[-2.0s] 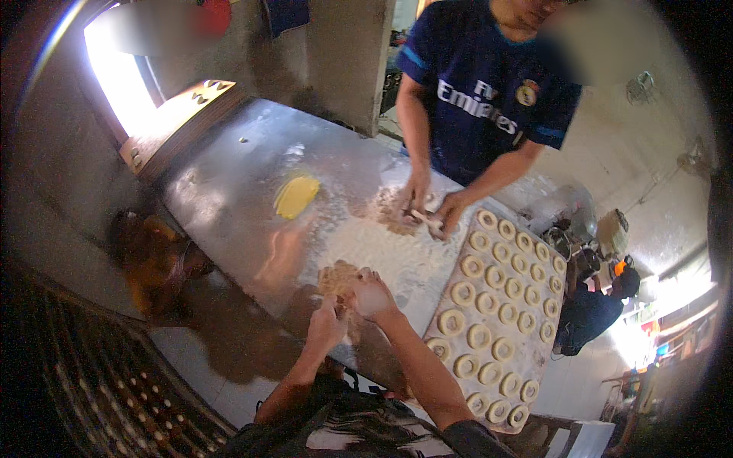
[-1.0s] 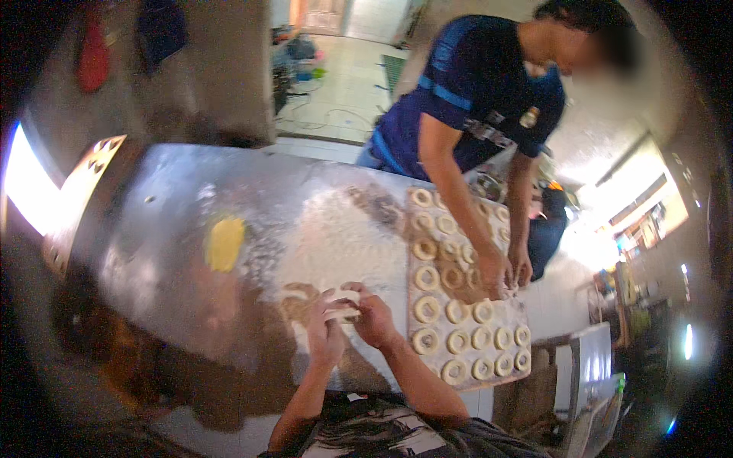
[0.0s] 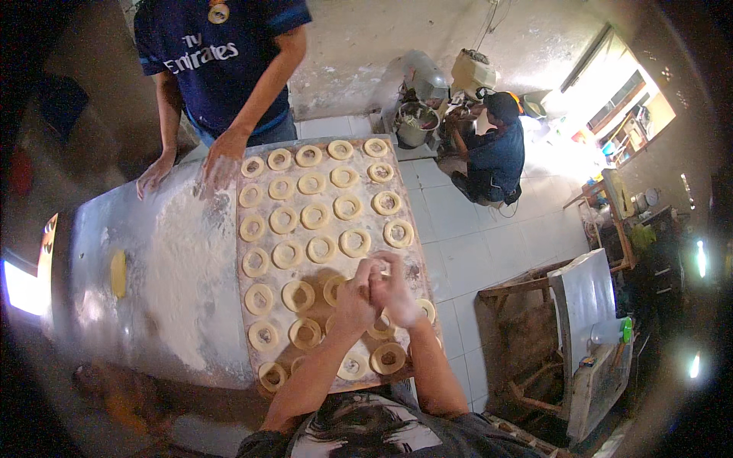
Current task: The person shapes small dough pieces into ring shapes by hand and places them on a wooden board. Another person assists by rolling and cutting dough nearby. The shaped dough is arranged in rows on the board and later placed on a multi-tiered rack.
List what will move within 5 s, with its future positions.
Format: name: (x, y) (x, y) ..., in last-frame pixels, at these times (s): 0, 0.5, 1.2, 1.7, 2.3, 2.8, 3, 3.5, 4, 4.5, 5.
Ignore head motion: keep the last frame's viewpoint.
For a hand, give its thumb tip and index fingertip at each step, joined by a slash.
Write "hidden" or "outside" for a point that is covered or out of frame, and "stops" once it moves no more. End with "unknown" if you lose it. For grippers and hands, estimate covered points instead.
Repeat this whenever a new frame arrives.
shaped dough ring: (379, 278) (439, 278) (413, 274) (411, 276) (411, 276) hidden hidden hidden hidden hidden hidden
wooden board of dough rings: (332, 261) (332, 261) (332, 261) (332, 261) (329, 267) (354, 288) (326, 312) outside hidden hidden hidden
left hand: (377, 275)/(375, 272) (431, 255)/(426, 250) (402, 273)/(388, 239) (354, 299)/(326, 273) (280, 360)/(263, 356) (318, 376)/(302, 378) (323, 409)/(331, 398) outside outside outside unknown
right hand: (377, 266)/(372, 264) (453, 249)/(420, 246) (407, 274)/(425, 246) (436, 291)/(445, 282) (464, 287)/(436, 291) (456, 277)/(431, 282) (427, 279)/(405, 284) (292, 387)/(275, 377) unknown

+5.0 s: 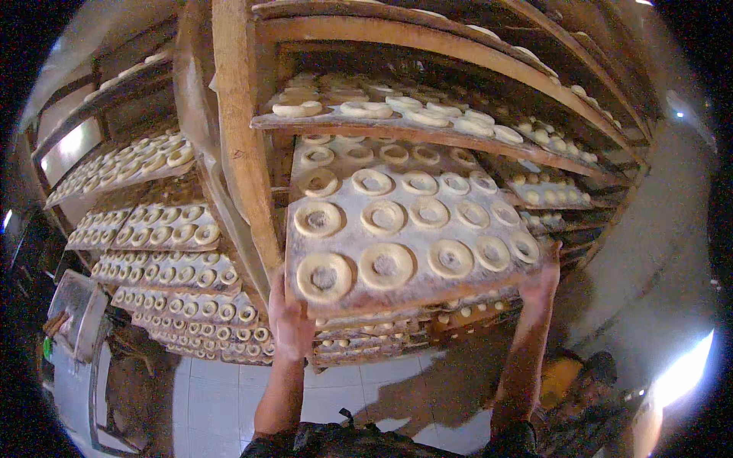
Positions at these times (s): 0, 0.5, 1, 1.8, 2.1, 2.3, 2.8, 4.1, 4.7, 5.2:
wooden board of dough rings: (407, 212) (402, 168) (383, 175) stops
wooden board of dough balls: hidden hidden hidden (364, 337) (381, 395) outside outside hidden hidden hidden
wooden board of dough balls: hidden (384, 294) (384, 294) (384, 294) (384, 294) (384, 294) (384, 294) (384, 294) (384, 294) (420, 184)
left hand: (291, 293)/(290, 262) (294, 206)/(302, 213) (326, 318)/(325, 292) (300, 364)/(296, 345) (308, 344)/(325, 346) (329, 346)/(347, 356) (352, 416)/(358, 423) (355, 276)/(357, 280) (381, 233)/(389, 239) (379, 225)/(386, 231)
right hand: (554, 242)/(530, 232) (509, 194)/(500, 193) (379, 326)/(375, 323) (371, 356)/(372, 351) outside outside unknown

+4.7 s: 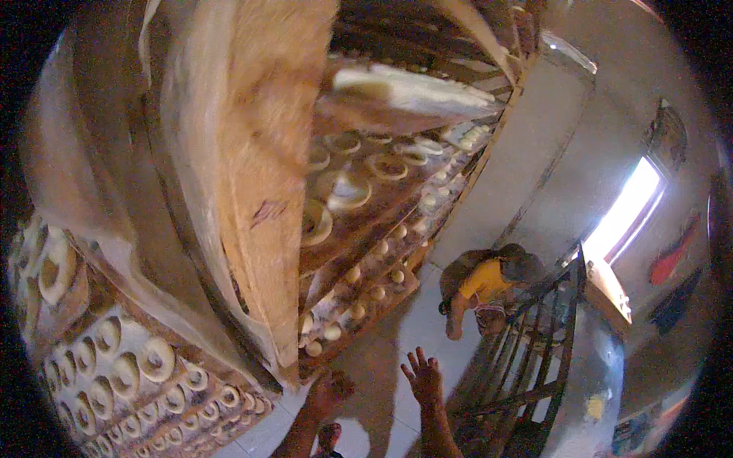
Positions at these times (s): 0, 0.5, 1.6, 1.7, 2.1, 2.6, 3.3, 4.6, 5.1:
wooden board of dough balls: (364, 307) (364, 307) hidden hidden outside outside hidden hidden hidden
wooden board of dough balls: (361, 273) (361, 273) (361, 273) (361, 273) (361, 273) (361, 273) (361, 273) hidden outside
left hand: (323, 372)/(337, 372) (314, 365)/(325, 362) outside outside outside outside (355, 400)/(358, 398) (509, 435)/(514, 436) outside
right hand: (408, 360)/(403, 349) (367, 320)/(360, 318) unknown

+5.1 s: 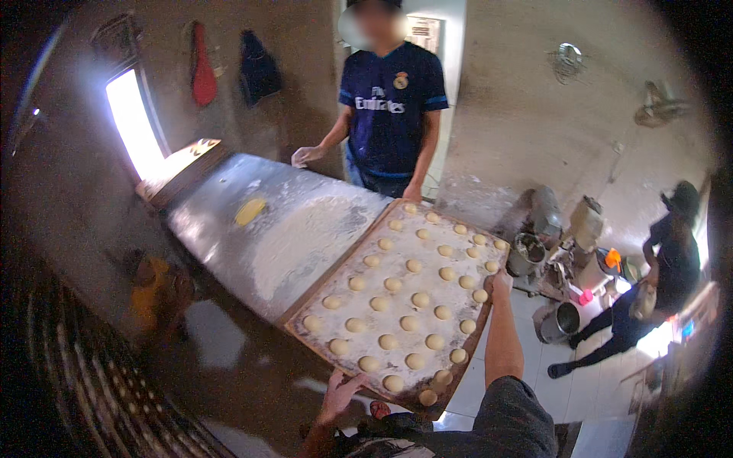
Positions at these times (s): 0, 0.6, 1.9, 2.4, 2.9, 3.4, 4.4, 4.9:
wooden board of dough balls: (401, 300) (404, 314) hidden (279, 388) (279, 388) hidden hidden hidden
wooden board of dough balls: hidden hidden hidden (104, 380) (179, 376) (256, 372) (264, 370) hidden
left hand: (369, 377)/(362, 359) (384, 380)/(382, 378) outside (107, 407)/(107, 397) (158, 395)/(166, 381) (216, 409)/(224, 403) (207, 360)/(202, 343) (163, 366)/(162, 360)
right hand: (511, 264)/(503, 272) (521, 263)/(525, 264) (129, 425)/(120, 409) (253, 378)/(251, 349) (297, 394)/(306, 384) (396, 367)/(396, 356) (401, 376)/(394, 359) outside

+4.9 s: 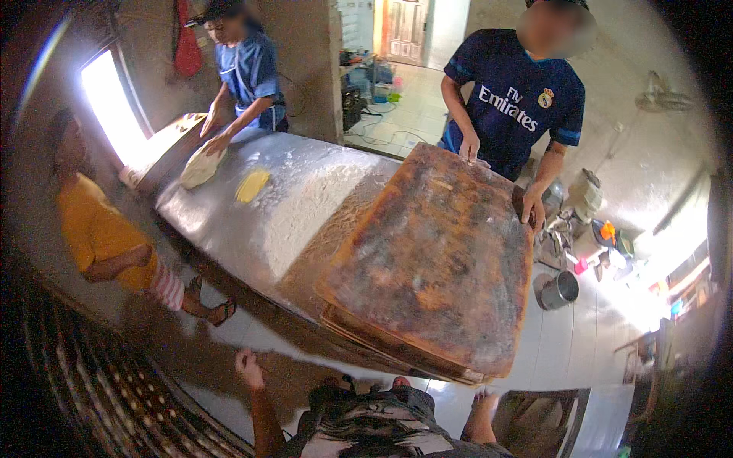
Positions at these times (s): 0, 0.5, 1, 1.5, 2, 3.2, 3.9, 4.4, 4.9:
small dough piece: hidden hidden hidden hidden hidden (361, 292) (291, 230) hidden hidden
small dough piece: hidden hidden hidden hidden hidden (420, 334) (319, 229) (306, 225) (298, 219)
left hand: (250, 355)/(243, 348) (252, 360)/(251, 357) (329, 322)/(333, 311) (408, 300)/(414, 274) (397, 249)/(404, 228) (362, 304)/(354, 289) (293, 235)/(294, 226) (295, 229)/(296, 226) (295, 222)/(297, 210)
right hand: (493, 388)/(484, 384) (442, 433)/(438, 432) (454, 379)/(457, 371) (437, 309)/(462, 288) (482, 278)/(502, 254) (419, 338)/(423, 328) (317, 235)/(322, 228) (308, 229)/(318, 226) (306, 219)/(313, 207)

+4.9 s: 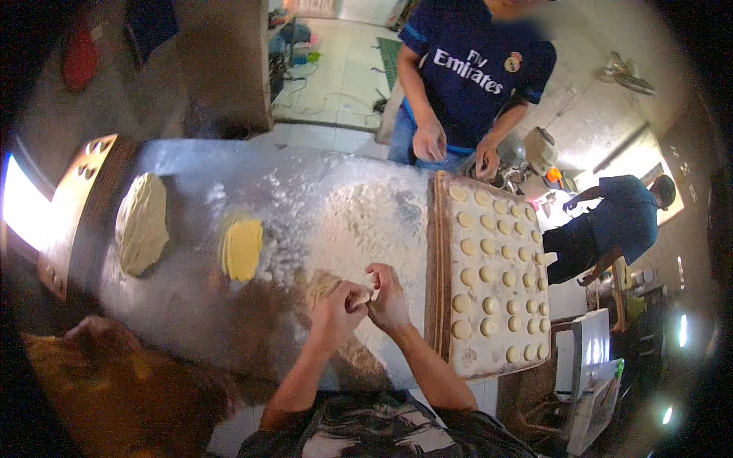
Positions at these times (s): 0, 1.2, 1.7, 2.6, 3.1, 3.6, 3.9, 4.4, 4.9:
small dough piece: (361, 298) (501, 353) (510, 361) (482, 363) (468, 363) stops
small dough piece: (488, 327) (488, 327) (488, 327) (485, 326) (429, 299) (352, 284) (372, 284) (389, 302) (447, 328)
small dough piece: (462, 330) (462, 330) (462, 330) (459, 329) (402, 321) hidden hidden hidden hidden
left hand: (363, 306)/(360, 289) (484, 342)/(480, 335) (491, 345)/(490, 340) (459, 350)/(450, 321) (406, 330)/(402, 314) (350, 293)/(342, 280) (368, 296)/(364, 281) (387, 300)/(379, 282) (430, 308)/(421, 299)
right hand: (364, 290)/(371, 273) (507, 336)/(491, 322) (519, 342)/(501, 329) (472, 344)/(484, 323) (429, 301)/(431, 288) (360, 282)/(367, 274) (374, 289)/(384, 273) (409, 291)/(398, 274) (471, 304)/(446, 285)

